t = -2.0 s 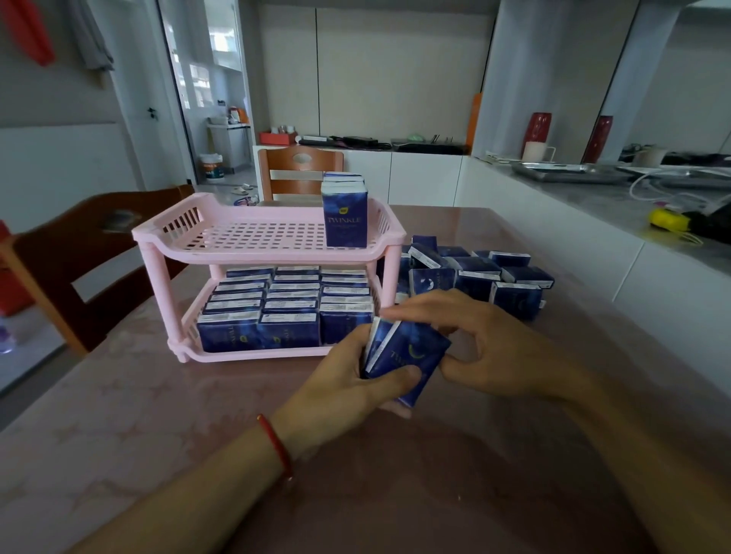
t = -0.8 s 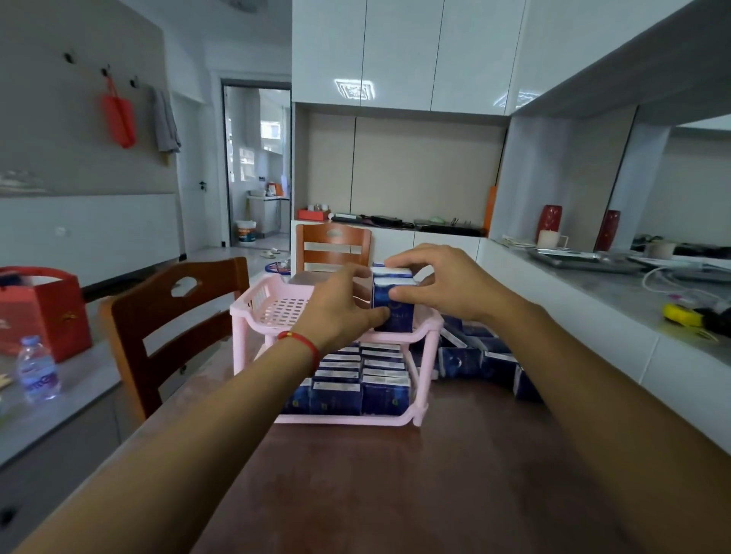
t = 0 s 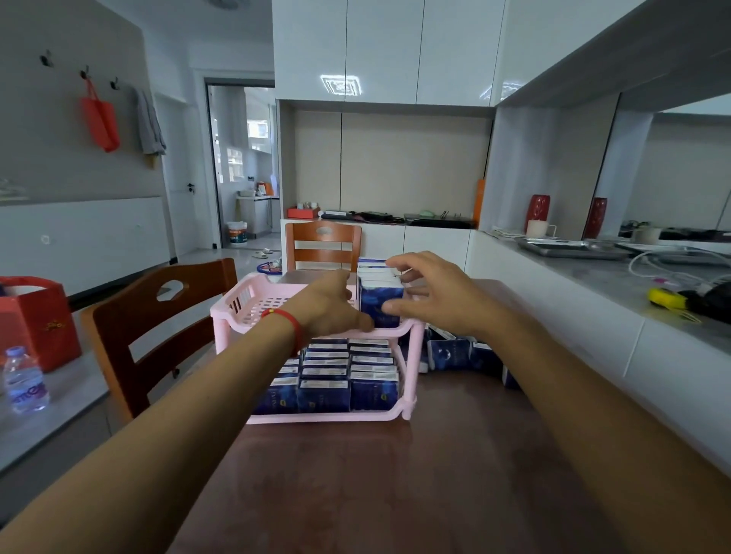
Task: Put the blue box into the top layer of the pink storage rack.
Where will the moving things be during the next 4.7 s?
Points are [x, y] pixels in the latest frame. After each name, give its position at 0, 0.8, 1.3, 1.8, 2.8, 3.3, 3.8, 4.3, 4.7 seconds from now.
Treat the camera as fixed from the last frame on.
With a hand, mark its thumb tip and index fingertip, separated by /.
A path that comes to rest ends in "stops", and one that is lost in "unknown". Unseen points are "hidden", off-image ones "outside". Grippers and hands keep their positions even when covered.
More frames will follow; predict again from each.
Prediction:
blue box: hidden [524, 374] [490, 409] [477, 402] [359, 344] [326, 266] [335, 269] [341, 272] [340, 271]
blue box: [491, 358] [491, 358] [491, 358] [502, 354] [372, 368] [328, 278] [337, 281] [342, 286] [341, 286]
left hand: [373, 326]/[361, 279] [493, 428]/[505, 406] [482, 396]/[478, 387] [470, 384]/[474, 379] [367, 359]/[368, 327] [327, 266]/[326, 249] [330, 274]/[332, 253] [336, 284]/[343, 256] [337, 295]/[341, 254]
right hand: [384, 303]/[385, 262] [531, 390]/[529, 352] [509, 369]/[504, 362] [503, 358]/[505, 350] [398, 374]/[394, 335] [406, 323]/[417, 298] [397, 345]/[414, 304] [392, 353]/[423, 302] [393, 356]/[430, 306]

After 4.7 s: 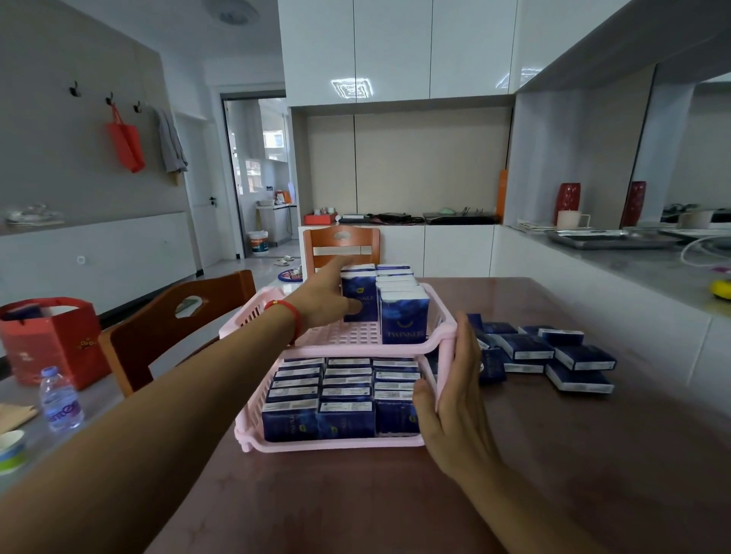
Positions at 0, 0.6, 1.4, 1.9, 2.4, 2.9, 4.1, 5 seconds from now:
blue box: [359, 281] [353, 268] [353, 268] [353, 268] [353, 268] [353, 268] hidden hidden
blue box: [579, 380] [579, 380] [527, 422] [539, 444] [528, 418] [490, 430] [347, 298] [361, 295]
blue box: [585, 358] [585, 358] [585, 358] [587, 358] [614, 408] [520, 464] [348, 314] [362, 312]
left hand: [356, 307]/[358, 263] [441, 414]/[465, 400] [557, 450]/[529, 387] [565, 468]/[542, 408] [541, 412]/[539, 406] [493, 409]/[520, 418] [351, 324]/[338, 287] [360, 330]/[363, 279]
right hand: [421, 376]/[460, 318] [496, 351]/[517, 322] [528, 422]/[523, 391] [587, 374]/[598, 352] [628, 408]/[621, 392] [535, 462]/[516, 403] [441, 305]/[441, 285] [417, 332]/[428, 287]

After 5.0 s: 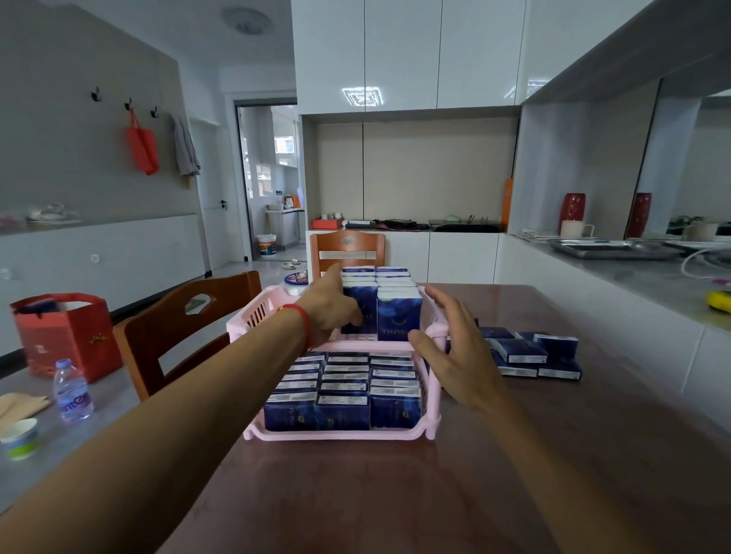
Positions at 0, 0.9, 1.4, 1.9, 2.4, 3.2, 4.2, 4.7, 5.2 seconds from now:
blue box: [476, 369] [476, 369] [488, 376] [476, 432] [473, 438] [453, 444] [348, 301] [354, 300] hidden
blue box: [519, 351] [519, 351] [519, 351] [519, 351] [524, 363] [476, 454] [348, 316] [355, 315] [357, 317]
left hand: [358, 328]/[362, 280] [460, 451]/[486, 426] [464, 459]/[481, 425] [476, 446]/[469, 419] [475, 443]/[468, 415] [481, 461]/[482, 421] [345, 335]/[334, 292] [361, 333]/[356, 300] [349, 262]/[346, 265]
right hand: [411, 330]/[423, 288] [497, 391]/[499, 360] [486, 383]/[493, 369] [515, 365]/[519, 342] [532, 376]/[528, 344] [493, 471]/[486, 428] [409, 292]/[404, 273] [399, 319]/[412, 279] [448, 293]/[447, 273]

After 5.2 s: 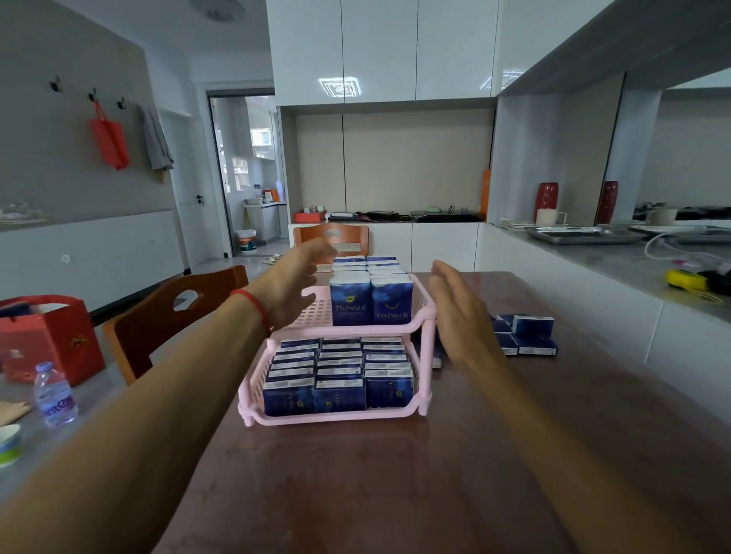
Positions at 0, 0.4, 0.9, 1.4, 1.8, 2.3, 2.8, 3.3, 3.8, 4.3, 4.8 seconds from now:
blue box: [505, 344] [505, 344] [505, 344] [505, 344] [496, 344] [493, 381] [495, 424] [481, 419] [485, 418] [482, 416] [352, 350]
blue box: [536, 347] [536, 347] [536, 347] [536, 347] [536, 347] [536, 347] [536, 347] [534, 339] [533, 366] [499, 417] [355, 376]
left hand: [343, 251]/[337, 255] [346, 238]/[367, 262] [344, 238]/[352, 263] [413, 368]/[424, 359] [474, 425]/[490, 413] [474, 410]/[472, 393] [480, 412]/[475, 404] [466, 399]/[470, 392] [477, 411]/[469, 388] [478, 392]/[477, 375] [358, 375]/[356, 315]
right hand: [436, 277]/[434, 260] [435, 294]/[409, 290] [439, 298]/[414, 291] [473, 371]/[483, 353] [482, 367]/[488, 333] [481, 382]/[495, 373] [513, 350]/[503, 345] [533, 362]/[543, 332] [517, 372]/[524, 364] [482, 457]/[477, 373] [362, 359]/[359, 310]

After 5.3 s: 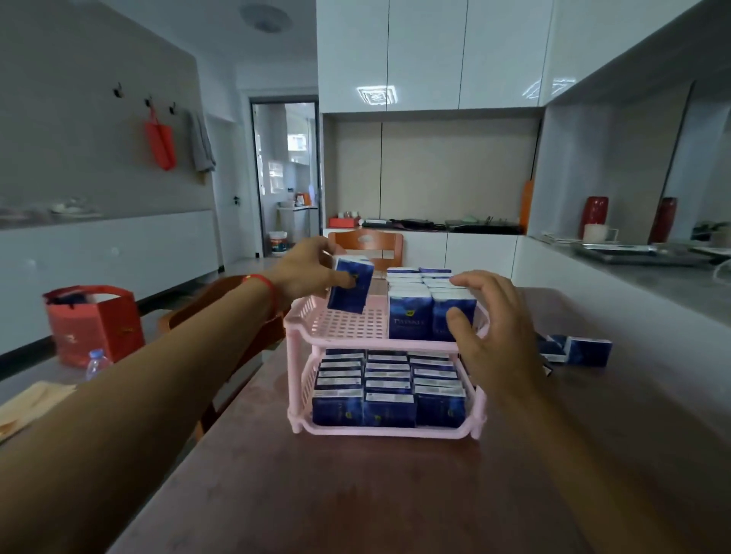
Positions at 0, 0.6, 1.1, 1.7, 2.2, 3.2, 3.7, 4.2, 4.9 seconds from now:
blue box: [351, 274] [370, 280] [371, 281] [370, 271] hidden hidden hidden hidden hidden
blue box: [349, 287] [369, 294] stops
blue box: hidden hidden hidden hidden [493, 365] [502, 473] [499, 458] [501, 455] [367, 325]
blue box: hidden hidden hidden hidden hidden [531, 354] [555, 374] [524, 460] [366, 349]
left hand: [352, 283]/[345, 261] [363, 295]/[364, 269] [369, 305]/[371, 274] [365, 300]/[369, 259] [491, 405]/[507, 398] [524, 475]/[497, 436] [510, 454]/[490, 422] [512, 440]/[511, 422] [368, 346]/[371, 306]
right hand: [458, 304]/[456, 282] [457, 286]/[456, 271] [455, 288]/[452, 276] [477, 271]/[467, 269] [498, 380]/[489, 351] [546, 384]/[545, 344] [566, 385]/[564, 365] [545, 455]/[534, 441] [402, 327]/[392, 304]

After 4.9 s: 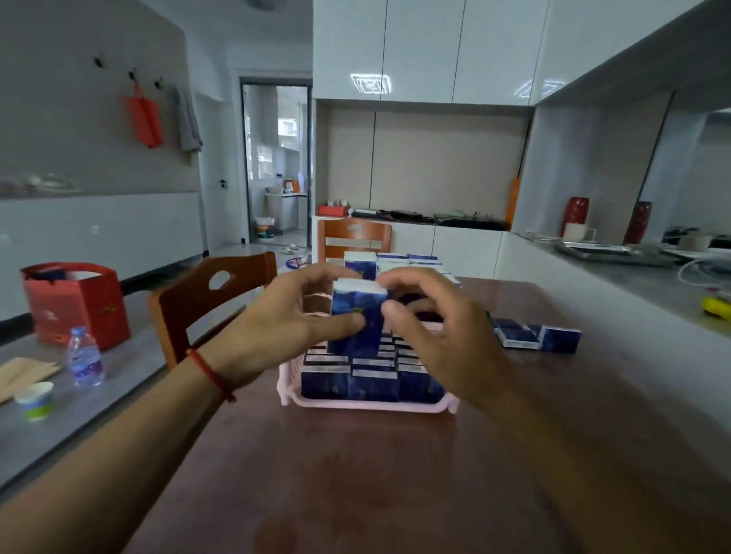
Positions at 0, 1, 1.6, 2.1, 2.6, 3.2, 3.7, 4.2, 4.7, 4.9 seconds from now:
blue box: [358, 300] [358, 276] [362, 264] hidden hidden hidden hidden hidden hidden hidden
blue box: [356, 320] [358, 291] [361, 285] [361, 285] [361, 285] [361, 285] [361, 285] [361, 285] hidden hidden
blue box: [489, 350] [489, 350] [489, 350] [490, 355] [500, 428] [476, 421] [489, 418] [400, 329] [349, 271] [353, 276]
blue box: [466, 335] [466, 335] [466, 335] [466, 335] [466, 335] [468, 336] [532, 430] [405, 356] [350, 285] [350, 292]
left hand: [358, 319]/[362, 283] [357, 309]/[353, 266] [356, 289]/[348, 243] [490, 443]/[510, 422] [496, 437]/[484, 403] [475, 432]/[475, 404] [489, 420]/[488, 375] [402, 357]/[388, 305] [346, 277]/[335, 251] [348, 289]/[340, 263]
right hand: [391, 302]/[382, 281] [469, 297]/[469, 281] [511, 325]/[512, 314] [479, 364]/[494, 354] [516, 442]/[493, 401] [463, 343]/[471, 330] [543, 424]/[521, 389] [410, 345]/[411, 304] [430, 266]/[422, 250] [448, 268]/[439, 258]

